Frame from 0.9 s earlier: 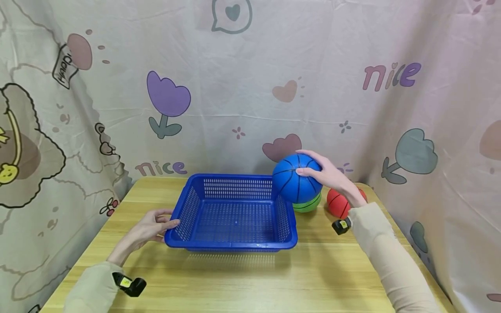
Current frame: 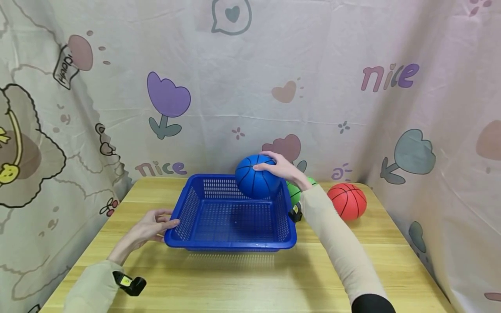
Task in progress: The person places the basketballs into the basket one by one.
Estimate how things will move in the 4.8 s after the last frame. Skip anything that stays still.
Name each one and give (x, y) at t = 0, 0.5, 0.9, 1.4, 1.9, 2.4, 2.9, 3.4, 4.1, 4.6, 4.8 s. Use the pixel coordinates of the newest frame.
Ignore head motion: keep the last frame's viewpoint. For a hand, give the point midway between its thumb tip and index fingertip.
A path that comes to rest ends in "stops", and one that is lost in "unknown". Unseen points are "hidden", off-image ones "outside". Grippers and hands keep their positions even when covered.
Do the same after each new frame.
blue basketball: (258, 177) (241, 180) (229, 187) (220, 191) (218, 195) (213, 199) stops
right hand: (252, 159) (236, 165) (224, 173) (217, 178) (214, 183) (210, 186) (207, 189) stops

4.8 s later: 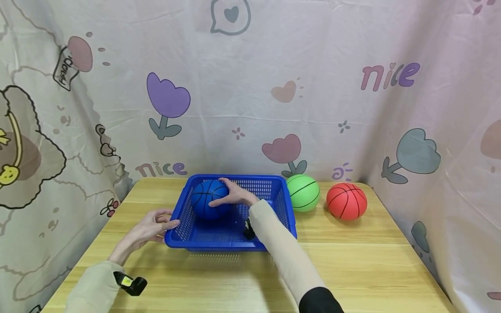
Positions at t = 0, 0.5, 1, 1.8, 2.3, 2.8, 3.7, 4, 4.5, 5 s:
red basketball: (346, 202) (346, 202) (346, 202) (347, 202) (347, 202) (347, 202) (348, 188) (345, 182) (325, 178) (295, 185)
right hand: (209, 192) (248, 179) (352, 178) (352, 189) (352, 191) (353, 190) (356, 178) (353, 172) (330, 168) (298, 175)

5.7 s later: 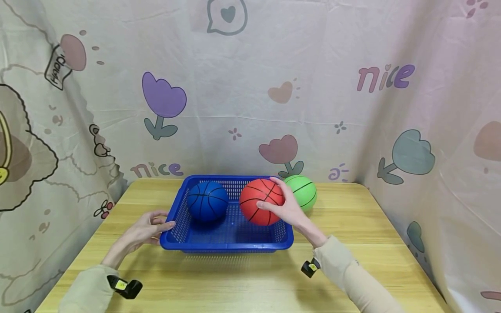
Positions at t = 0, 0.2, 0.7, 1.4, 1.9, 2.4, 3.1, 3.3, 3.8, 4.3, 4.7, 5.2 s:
red basketball: (262, 203) (254, 208) (246, 215) (242, 222) (239, 223) (236, 224) stops
right hand: (260, 191) (251, 196) (243, 202) (239, 209) (236, 210) (234, 212) (232, 216) stops

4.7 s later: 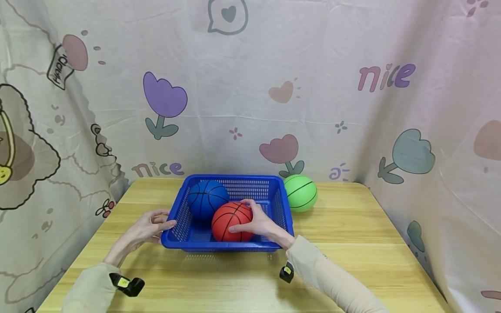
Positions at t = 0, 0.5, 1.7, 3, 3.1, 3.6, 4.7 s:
right hand: (230, 216) (229, 217) (295, 174) (303, 183) (305, 184) stops

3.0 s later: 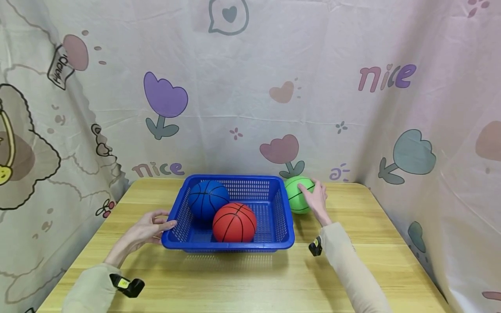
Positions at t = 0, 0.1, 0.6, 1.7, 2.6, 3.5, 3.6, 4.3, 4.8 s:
green basketball: (301, 195) (302, 196) (304, 198) (304, 201) (309, 185) (291, 177) (287, 177) (271, 183) (264, 188)
right hand: (303, 183) (306, 184) (309, 185) (309, 186) (318, 175) (298, 168) (294, 168) (272, 171) (261, 174)

